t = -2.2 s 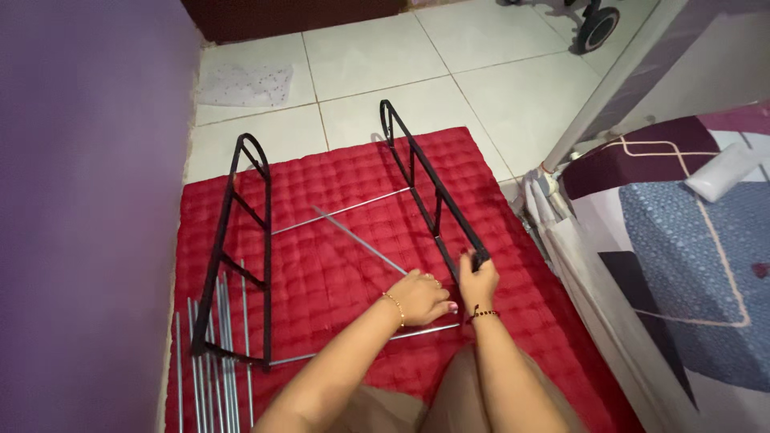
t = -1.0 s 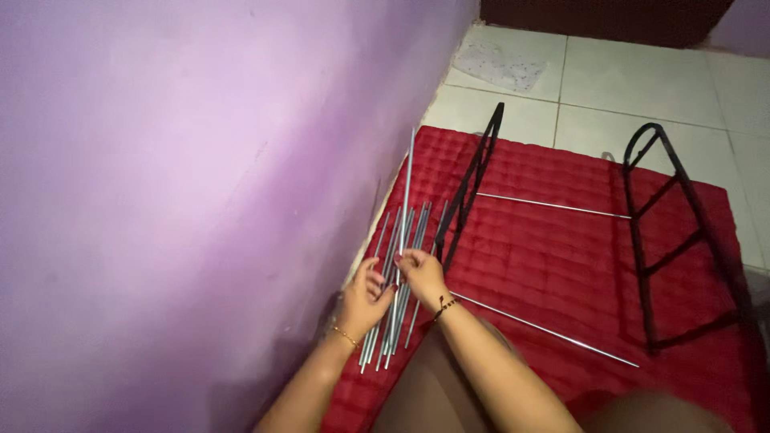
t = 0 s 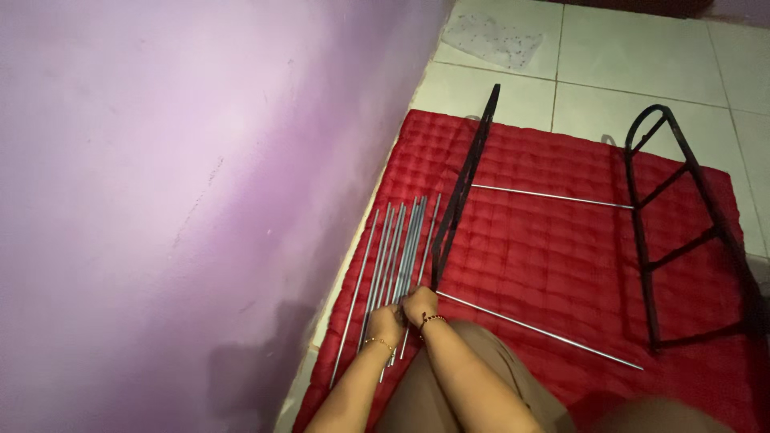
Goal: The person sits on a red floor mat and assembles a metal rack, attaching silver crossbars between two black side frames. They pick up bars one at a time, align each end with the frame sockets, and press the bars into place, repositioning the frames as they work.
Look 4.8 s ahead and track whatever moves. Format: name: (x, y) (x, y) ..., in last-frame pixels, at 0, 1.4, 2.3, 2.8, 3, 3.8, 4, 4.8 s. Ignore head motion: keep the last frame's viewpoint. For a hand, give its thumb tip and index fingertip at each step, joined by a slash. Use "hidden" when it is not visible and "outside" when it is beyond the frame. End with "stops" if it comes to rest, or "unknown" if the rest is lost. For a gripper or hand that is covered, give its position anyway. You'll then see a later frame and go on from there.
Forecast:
black arched side frame: (466, 186) (460, 181) (461, 182) (485, 181) (508, 186) (523, 215) stops
silver metal rod: (540, 331) (552, 328) (582, 331) (596, 342) (648, 344) (696, 337) (685, 330) (431, 253)
left hand: (397, 314)/(401, 313) (437, 277)/(433, 276) (435, 270)/(434, 267) (446, 270)/(439, 267) (465, 273)/(458, 268) (467, 291)/(462, 288) (463, 284)/(459, 275) (416, 278)/(414, 267)
right hand: (406, 298)/(408, 298) (452, 300)/(448, 287) (442, 290)/(446, 284) (471, 266)/(477, 268) (515, 248)/(523, 244) (512, 269)/(520, 255) (491, 281)/(498, 267) (410, 350)/(410, 337)

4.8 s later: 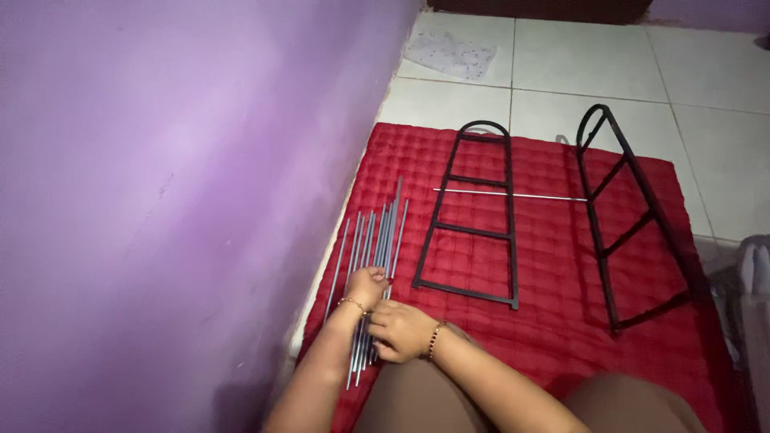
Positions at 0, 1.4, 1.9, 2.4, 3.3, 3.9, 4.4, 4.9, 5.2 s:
black arched side frame with scuff mark: (626, 213) (626, 213) (626, 213) (624, 221) (705, 211) (737, 209) (607, 210) (566, 217) (561, 224)
silver metal rod: (510, 195) (510, 195) (510, 195) (510, 195) (581, 197) (629, 151) (540, 92) (519, 93) (541, 106)
left hand: (386, 281)/(383, 270) (420, 297)/(423, 274) (439, 286)/(445, 271) (544, 304)/(553, 282) (482, 311)/(491, 292) (504, 310)/(500, 284) (529, 298)/(521, 265) (515, 293)/(511, 293) (518, 305)/(514, 303)
right hand: (377, 348)/(376, 336) (504, 295)/(512, 284) (547, 272)/(562, 250) (651, 271)/(660, 280) (707, 275)/(719, 274) (718, 278)/(732, 275) (651, 280)/(640, 275) (627, 280)/(613, 281) (621, 289)/(622, 294)

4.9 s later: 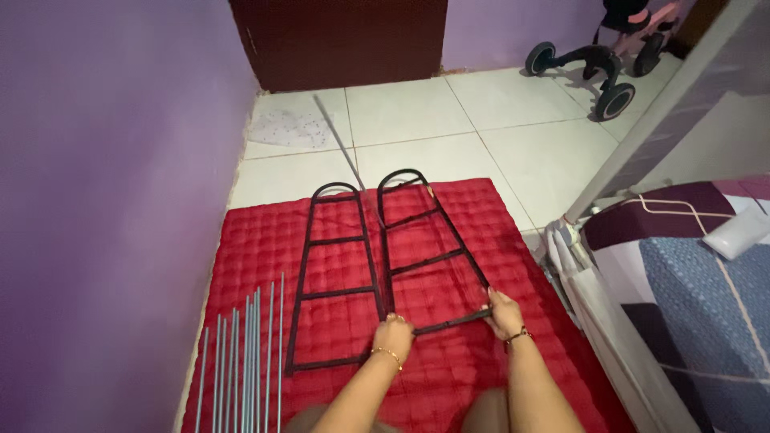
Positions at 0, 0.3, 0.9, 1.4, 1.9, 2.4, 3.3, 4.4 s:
black arched side frame: (338, 271) (338, 271) (338, 271) (338, 271) (338, 271) (338, 271) (338, 265) (314, 203)
silver metal rod: (345, 153) (370, 157) (382, 158) (375, 169) stops
left hand: (409, 332)/(406, 333) (417, 341)/(414, 341) (421, 333)/(413, 334) (317, 326)/(337, 319) (286, 339)/(296, 331) (386, 320)/(375, 307) (382, 319)/(380, 321) (319, 295)/(314, 292)
right hand: (490, 283)/(481, 288) (490, 292)/(494, 295) (472, 299)/(481, 306) (318, 338)/(317, 317) (318, 378)/(317, 375) (394, 325)/(399, 316) (406, 328)/(413, 324) (414, 342)/(425, 339)

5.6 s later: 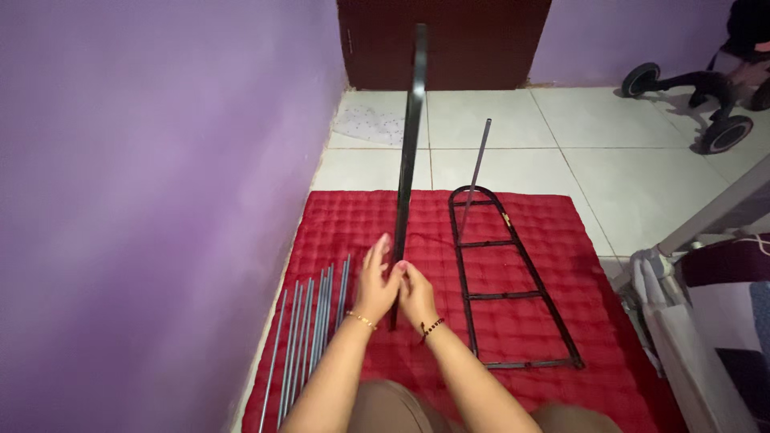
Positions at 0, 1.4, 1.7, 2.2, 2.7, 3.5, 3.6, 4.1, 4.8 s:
black arched side frame: (409, 168) (456, 193) (449, 183) (427, 198) (444, 185) (425, 202) (422, 205) (424, 210) (401, 216)
black arched side frame with scuff mark: (499, 274) (487, 274) (495, 269) (524, 226) (491, 202) (454, 210) (452, 213) (454, 223) (504, 220)
silver metal rod: (475, 176) (443, 176) (415, 184) (417, 159) (358, 185) (370, 184) (369, 187) (372, 187) (409, 173)
left hand: (400, 265)/(385, 238) (443, 274)/(443, 270) (440, 272)/(441, 266) (428, 264)/(423, 253) (436, 237)/(422, 224) (436, 239)/(437, 230) (433, 240)/(436, 232) (433, 250)/(437, 245) (411, 237)/(413, 225)
right hand: (401, 279)/(400, 262) (532, 321)/(537, 320) (536, 300)/(527, 311) (556, 295)/(538, 311) (513, 298)/(501, 309) (464, 316)/(452, 319) (460, 319)/(448, 319) (461, 268)/(475, 252) (502, 209)/(501, 200)

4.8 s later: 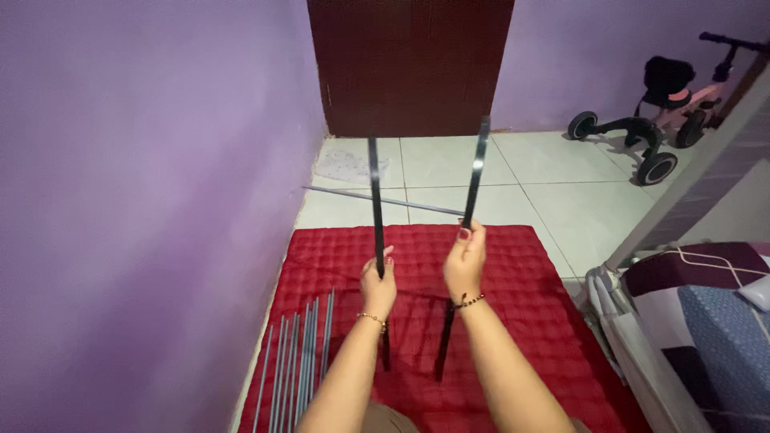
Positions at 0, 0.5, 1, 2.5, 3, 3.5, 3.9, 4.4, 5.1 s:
black arched side frame: (379, 241) (361, 240) (379, 239) (356, 234) (348, 235) (351, 234) (360, 235) (360, 234) (350, 239)
black arched side frame with scuff mark: (464, 235) (540, 250) (544, 253) (518, 225) (569, 243) (572, 248) (554, 252) (559, 257) (559, 257)
silver metal rod: (385, 201) (435, 213) (445, 210) (420, 193) (452, 200) (447, 214) (440, 229) stops
left hand: (389, 259)/(391, 249) (362, 264)/(366, 239) (384, 250)/(378, 230) (353, 234)/(352, 220) (339, 233)/(338, 217) (342, 235)/(344, 218) (362, 237)/(352, 219) (365, 240)/(361, 229) (348, 258)/(347, 229)
right hand: (464, 228)/(463, 221) (562, 250)/(557, 251) (552, 247)/(557, 245) (512, 193)/(514, 179) (583, 224)/(577, 202) (589, 235)/(584, 214) (574, 243)/(568, 222) (517, 243)/(515, 222) (376, 231)/(361, 222)

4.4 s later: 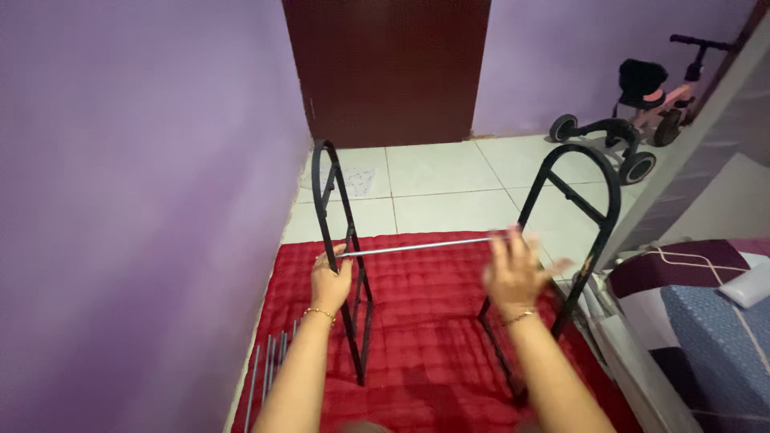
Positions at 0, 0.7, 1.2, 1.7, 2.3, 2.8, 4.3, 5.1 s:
black arched side frame: (343, 253) (332, 258) (317, 261) (316, 256) (317, 257) (315, 266) (322, 263) (309, 263)
silver metal rod: (427, 245) (427, 242) (427, 234) (428, 233) (425, 237) (426, 236) (427, 233) (416, 234)
left hand: (348, 259)/(344, 248) (331, 278)/(329, 248) (323, 288)/(316, 258) (321, 289)/(325, 259) (266, 273)/(298, 241) (326, 255)/(318, 236) (332, 254)/(328, 234) (324, 322)/(307, 301)
right hand: (499, 254)/(495, 233) (359, 249)/(344, 241) (365, 243)/(341, 230) (361, 242)/(339, 228) (347, 238)/(338, 233) (350, 239)/(339, 232) (347, 238)/(336, 233) (462, 287)/(481, 278)

